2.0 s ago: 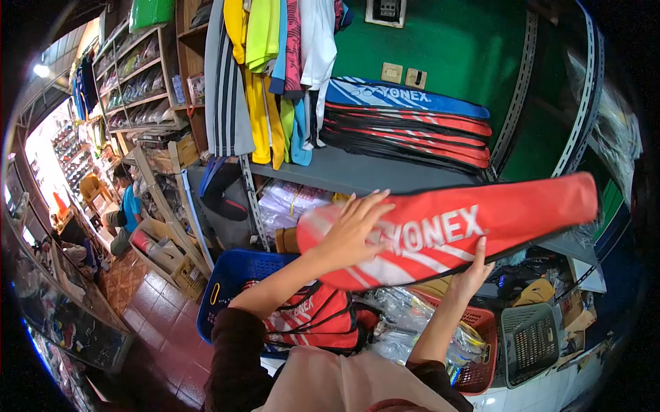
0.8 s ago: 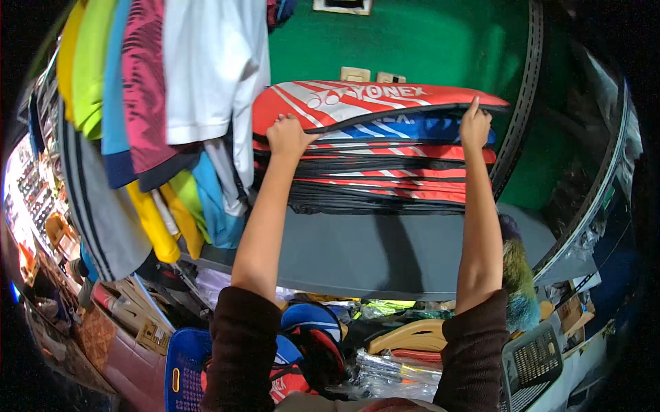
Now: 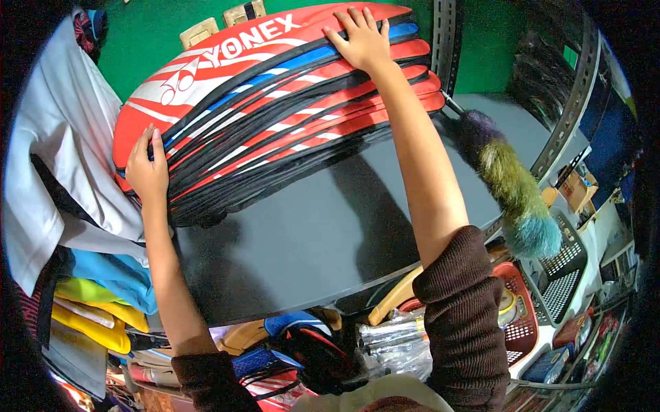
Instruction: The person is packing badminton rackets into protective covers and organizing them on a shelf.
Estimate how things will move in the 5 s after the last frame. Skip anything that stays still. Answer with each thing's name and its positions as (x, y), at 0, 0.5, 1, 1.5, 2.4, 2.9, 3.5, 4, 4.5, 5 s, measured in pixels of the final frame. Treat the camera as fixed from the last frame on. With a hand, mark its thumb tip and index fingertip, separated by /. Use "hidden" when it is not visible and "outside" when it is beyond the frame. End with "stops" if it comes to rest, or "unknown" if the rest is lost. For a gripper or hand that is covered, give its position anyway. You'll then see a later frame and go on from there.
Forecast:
red Yonex racket cover: (247, 54) (221, 65) (148, 226) stops
red Yonex racket cover: (314, 382) (314, 382) (314, 382) (321, 379) (340, 400) (340, 405) outside outside (277, 395) (311, 397)
left hand: (155, 131)/(151, 128) (156, 136)/(143, 128) (256, 387)/(242, 374) (335, 400)/(316, 392) outside outside unknown
right hand: (325, 33)/(339, 9) (337, 36)/(344, 13) (331, 290)/(308, 260) (341, 400)/(329, 385) outside/(343, 405) outside outside outside outside outside

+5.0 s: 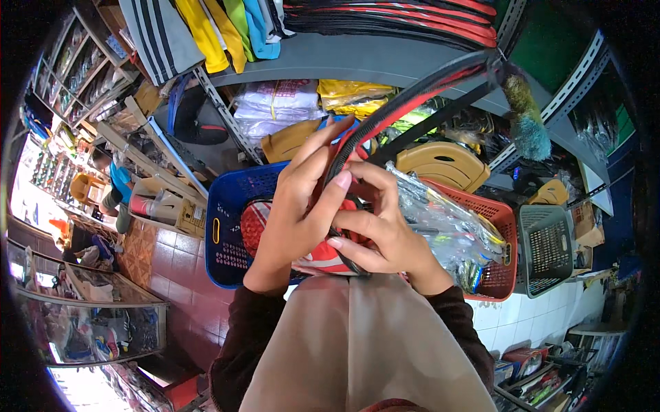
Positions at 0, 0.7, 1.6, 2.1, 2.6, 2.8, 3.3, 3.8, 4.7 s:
red Yonex racket cover: (356, 139) (349, 96) (379, 133) (370, 142) (346, 150) (336, 148) (317, 138) (354, 155) (337, 146)
left hand: (346, 172)/(347, 146) (313, 17)/(330, 20) (316, 59)/(316, 61) (334, 172)/(327, 143) (317, 172)/(309, 152) (320, 181)/(310, 158) (326, 165)/(312, 150) (399, 174)/(383, 142) (442, 244)/(451, 239)
right hand: (335, 241)/(330, 219) (374, 197)/(368, 190) (435, 180)/(431, 189) (419, 177)/(416, 191) (469, 214)/(459, 219) (485, 247)/(477, 248) (480, 259)/(476, 257) (465, 249)/(461, 246) (457, 262)/(454, 261)

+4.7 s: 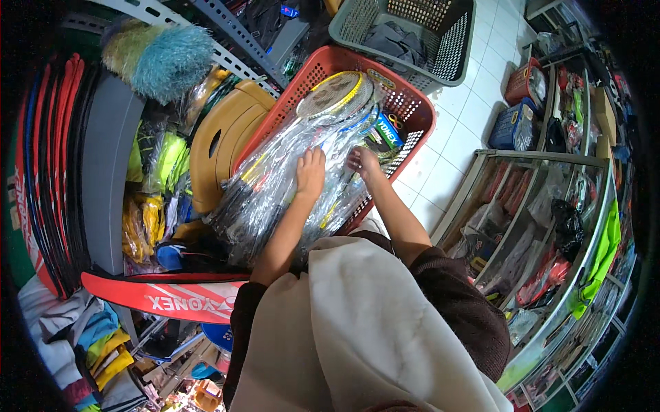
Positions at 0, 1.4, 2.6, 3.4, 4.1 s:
plastic-wrapped orange and white badminton racket: (325, 165) (310, 149) (298, 110) (67, 166) (148, 199)
left hand: (322, 167)/(321, 152) (279, 145)/(282, 120) (249, 232)/(204, 224) (84, 356)/(82, 365) (128, 273)/(114, 282)
right hand: (357, 147)/(354, 149) (345, 113)/(343, 117) (383, 162)/(418, 118) (536, 307)/(595, 163) (236, 266)/(214, 251)

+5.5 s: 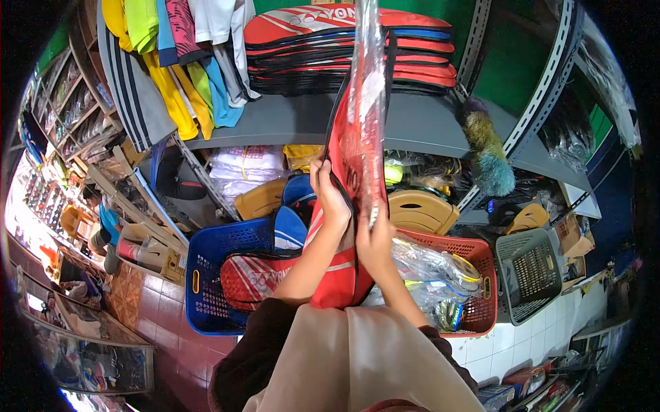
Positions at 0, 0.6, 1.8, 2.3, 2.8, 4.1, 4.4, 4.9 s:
red Yonex racket cover: (345, 191) (348, 170) (350, 173) (353, 180) (356, 179) (379, 167) (374, 165) (372, 168)
plastic-wrapped orange and white badminton racket: (368, 108) (345, 139) (322, 163) (339, 175) (342, 163) (383, 140) (394, 143) (382, 140)
left hand: (324, 162)/(327, 168) (299, 155)/(307, 141) (292, 155)/(302, 146) (296, 145)/(298, 146) (319, 81)/(319, 81) (359, 24)/(354, 20) (342, 17)/(339, 25) outside/(349, 10)
right hand: (365, 216)/(372, 198) (359, 246)/(369, 223) (336, 202)/(334, 176) (363, 261)/(364, 227) (354, 198)/(357, 178) (376, 36)/(396, 25) (390, 45)/(407, 34) (365, 49)/(388, 34)

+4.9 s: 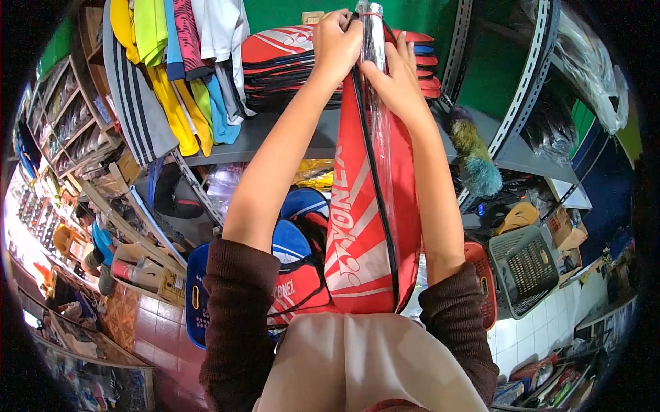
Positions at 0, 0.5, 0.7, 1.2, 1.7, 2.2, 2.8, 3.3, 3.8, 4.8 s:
red Yonex racket cover: (373, 175) (378, 165) (369, 163) (374, 167) (378, 168) (381, 161) (367, 160) (357, 172) (344, 189) (344, 221)
plastic-wrapped orange and white badminton racket: (382, 149) (387, 135) (378, 117) (379, 111) (380, 127) (378, 140) (378, 141) hidden hidden hidden
left hand: (356, 20)/(350, 30) outside outside outside outside (356, 14)/(372, 26) (366, 8)/(377, 12) (333, 17)/(348, 27) (326, 47)/(317, 47) (326, 91)/(320, 84)
right hand: (365, 66)/(384, 52) (361, 54)/(391, 25) (409, 30)/(441, 4) outside (367, 4)/outside outside outside (390, 52)/(383, 46) (379, 196)/(373, 192) (380, 225)/(376, 217)

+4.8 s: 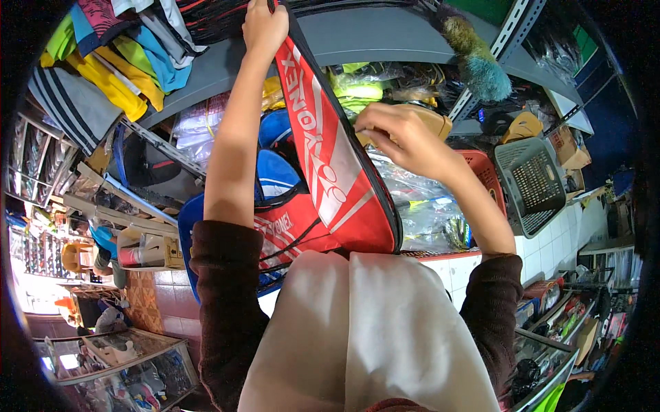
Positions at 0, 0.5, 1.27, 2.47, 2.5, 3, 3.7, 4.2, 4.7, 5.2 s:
red Yonex racket cover: (325, 139) (320, 147) (318, 162) outside outside outside outside outside outside outside
left hand: outside (263, 20)/(251, 18) (270, 24)/(255, 24) (339, 90)/(349, 24) (307, 74)/(328, 13) outside outside outside outside outside
right hand: (372, 138)/(364, 128) (402, 203)/(397, 197) (396, 266)/(392, 259) (399, 20)/(400, 8) outside unknown

